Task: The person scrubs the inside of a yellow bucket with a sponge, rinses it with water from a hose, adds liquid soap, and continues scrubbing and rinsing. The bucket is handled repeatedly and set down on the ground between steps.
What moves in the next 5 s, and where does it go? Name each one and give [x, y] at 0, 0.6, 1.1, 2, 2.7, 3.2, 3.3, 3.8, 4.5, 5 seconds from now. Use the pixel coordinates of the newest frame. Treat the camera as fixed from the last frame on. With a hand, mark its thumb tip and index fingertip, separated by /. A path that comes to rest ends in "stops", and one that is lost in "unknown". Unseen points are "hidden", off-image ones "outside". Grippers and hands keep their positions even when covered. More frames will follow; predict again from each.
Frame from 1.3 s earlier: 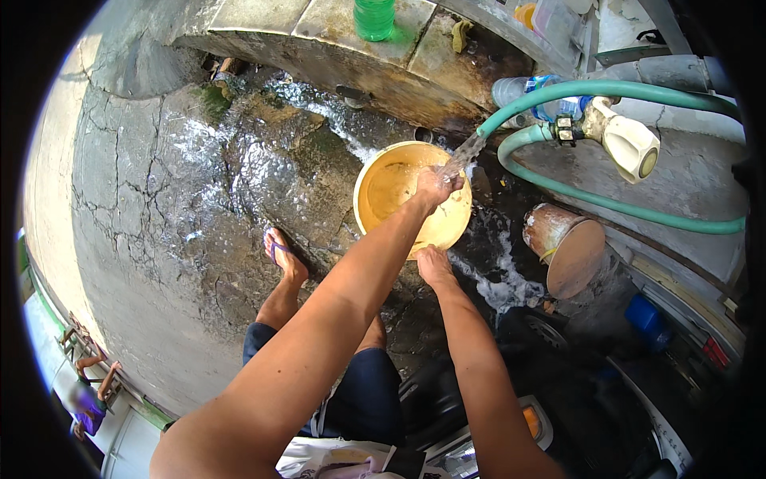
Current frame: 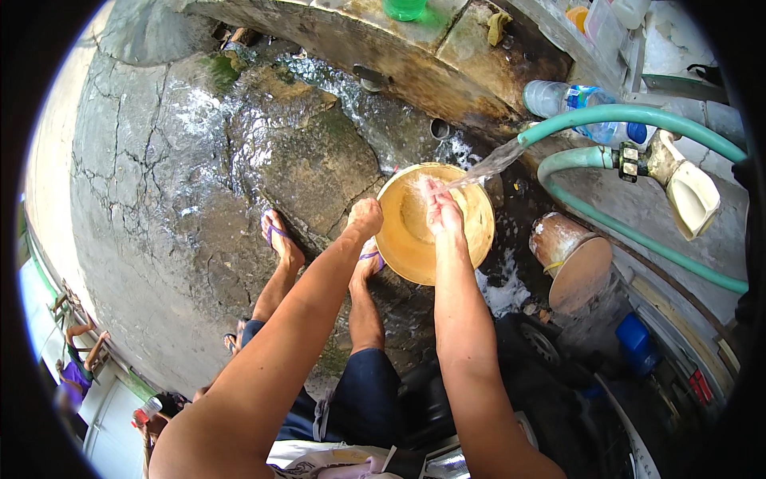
yellow plastic bucket: [434, 224] [415, 172] stops
left hand: [380, 204]/[372, 211] [395, 218]/[393, 241] [371, 197]/[375, 210] [238, 286]/[240, 288] [237, 360]/[238, 361] [237, 330]/[239, 331] [231, 337]/[230, 339] [182, 284]/[182, 289] [186, 338]/[182, 338] [222, 365]/[218, 352]
right hand: [435, 193]/[434, 180] [433, 187]/[431, 177] [432, 179]/[427, 172] [448, 172]/[447, 171] [470, 316]/[472, 316] [483, 310]/[486, 303] [497, 331]/[498, 326] outside [299, 429]/[304, 425] [334, 445]/[336, 440]

